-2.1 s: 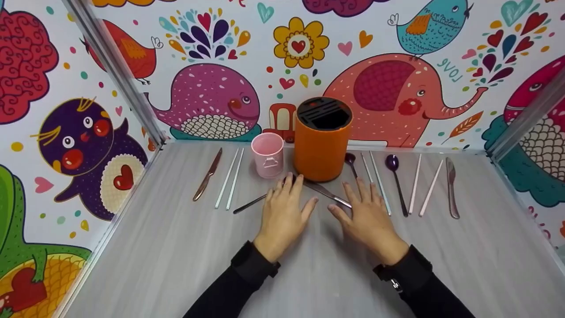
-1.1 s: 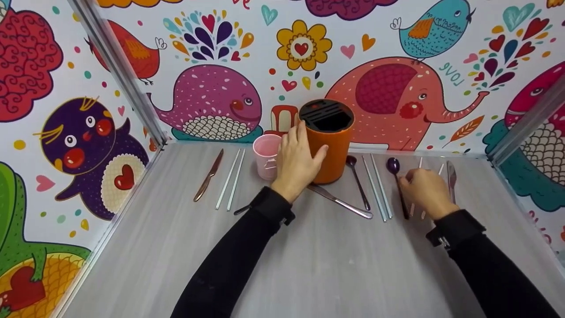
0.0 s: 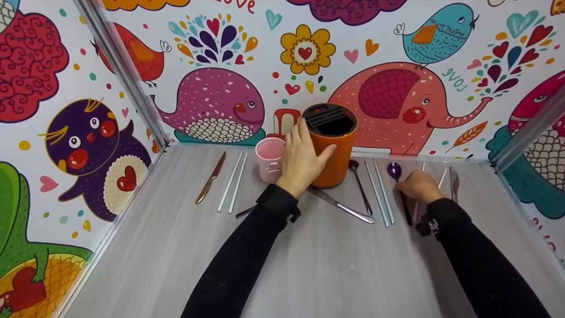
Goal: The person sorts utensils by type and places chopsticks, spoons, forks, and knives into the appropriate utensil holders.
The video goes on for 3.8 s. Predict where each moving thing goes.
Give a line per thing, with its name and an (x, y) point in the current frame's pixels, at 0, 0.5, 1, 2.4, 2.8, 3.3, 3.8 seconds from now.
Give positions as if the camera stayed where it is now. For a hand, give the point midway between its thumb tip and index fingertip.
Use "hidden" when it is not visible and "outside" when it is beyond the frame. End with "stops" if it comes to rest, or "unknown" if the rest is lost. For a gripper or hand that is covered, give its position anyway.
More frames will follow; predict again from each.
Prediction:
large purple spoon: (401, 191) (403, 178) (390, 138) (328, 126) (323, 122) (311, 117) (311, 117)
right hand: (399, 194) (398, 176) (389, 137) (327, 131) (326, 137) (332, 135) (352, 137)

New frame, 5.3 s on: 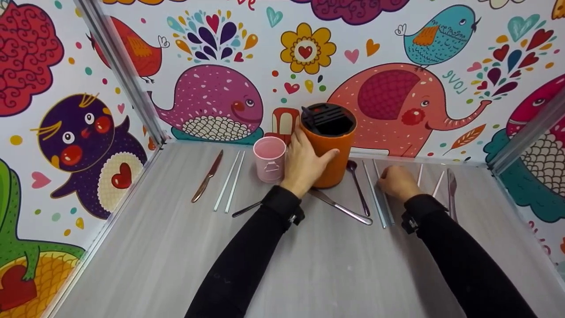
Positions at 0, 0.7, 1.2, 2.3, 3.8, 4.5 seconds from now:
light blue chopstick: (382, 190) (389, 175) (389, 134) (382, 101) (357, 115) (357, 115)
right hand: (379, 185) (381, 170) (389, 130) (384, 103) (361, 129) (369, 146)

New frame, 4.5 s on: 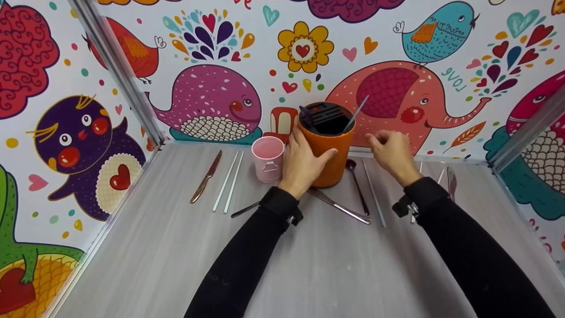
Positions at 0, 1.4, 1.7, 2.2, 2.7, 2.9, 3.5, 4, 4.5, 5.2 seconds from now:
light blue chopstick: (373, 193) (375, 192) (378, 192) (378, 174) (377, 148) (375, 137) (391, 112) (397, 101) (370, 110) (358, 112)
right hand: (368, 145) (370, 186) (373, 186) (371, 168) (374, 149) (374, 143) (390, 114) (398, 101) (369, 115) (354, 124)

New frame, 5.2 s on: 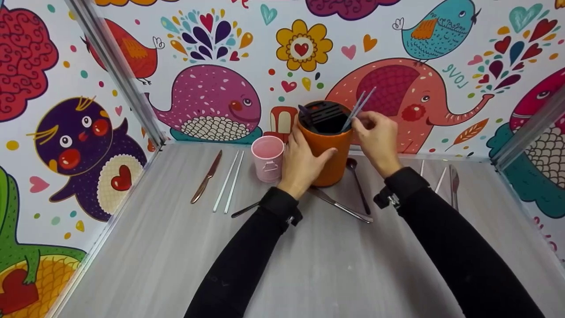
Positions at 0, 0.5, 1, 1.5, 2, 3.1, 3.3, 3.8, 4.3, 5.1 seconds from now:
dark purple spoon: (358, 185) (358, 185) (358, 185) (358, 185) (359, 186) (372, 165) (376, 154) (368, 139) (362, 134) (329, 126)
right hand: (354, 122) (360, 128) (362, 145) (359, 161) (355, 178) (366, 160) (369, 154) (355, 141) (346, 131) (325, 131)

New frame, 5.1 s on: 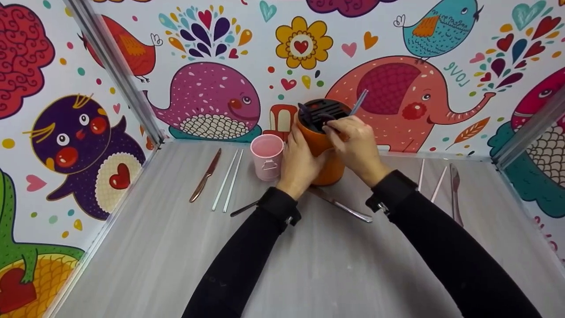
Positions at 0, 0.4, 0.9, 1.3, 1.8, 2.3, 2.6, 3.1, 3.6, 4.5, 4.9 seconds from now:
dark purple spoon: (328, 125) (321, 122) (315, 119) hidden hidden hidden hidden hidden hidden hidden hidden
left hand: (313, 138) (311, 138) (310, 140) (314, 136) (313, 139) (311, 142) (309, 145) (273, 147) (265, 157) stops
right hand: (324, 130) (323, 129) (324, 131) (336, 134) (335, 164) (336, 202) (334, 210) (335, 209) (335, 212) (341, 206) (339, 206)

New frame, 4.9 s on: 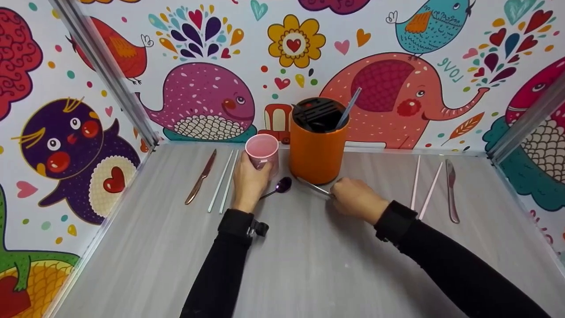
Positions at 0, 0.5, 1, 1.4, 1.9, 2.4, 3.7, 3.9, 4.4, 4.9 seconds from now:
silver table knife: (333, 196) (309, 183) (286, 153) (274, 146) (271, 144) (265, 145) (264, 140) (254, 140) stops
right hand: (336, 204) (308, 191) (282, 157) (274, 142) (270, 142) (264, 149) (267, 158) (267, 164) (284, 175) (341, 178)

